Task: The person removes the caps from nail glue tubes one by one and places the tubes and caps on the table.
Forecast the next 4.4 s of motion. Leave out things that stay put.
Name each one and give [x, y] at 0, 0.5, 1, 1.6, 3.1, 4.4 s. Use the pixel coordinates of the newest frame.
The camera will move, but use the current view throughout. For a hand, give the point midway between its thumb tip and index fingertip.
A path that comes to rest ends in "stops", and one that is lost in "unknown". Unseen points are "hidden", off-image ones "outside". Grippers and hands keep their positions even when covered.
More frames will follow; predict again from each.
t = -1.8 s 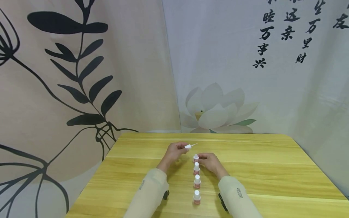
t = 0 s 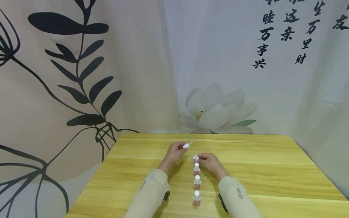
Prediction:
white glue cap with brush: [186, 146] [186, 147] [187, 146] [188, 146] [185, 152] [184, 157]
left hand: [184, 146] [185, 148] [185, 147] [185, 148] [183, 154] [181, 159]

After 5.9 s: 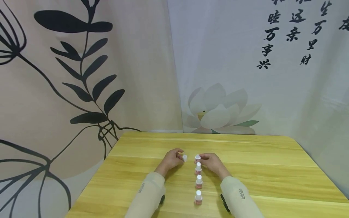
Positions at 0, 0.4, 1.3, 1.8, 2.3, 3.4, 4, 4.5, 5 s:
left hand: [180, 157] [178, 158] [180, 164] [188, 166] [193, 168] [196, 170] stops
right hand: [194, 159] [195, 158] [207, 156] [203, 158] [198, 161] [194, 164] stops

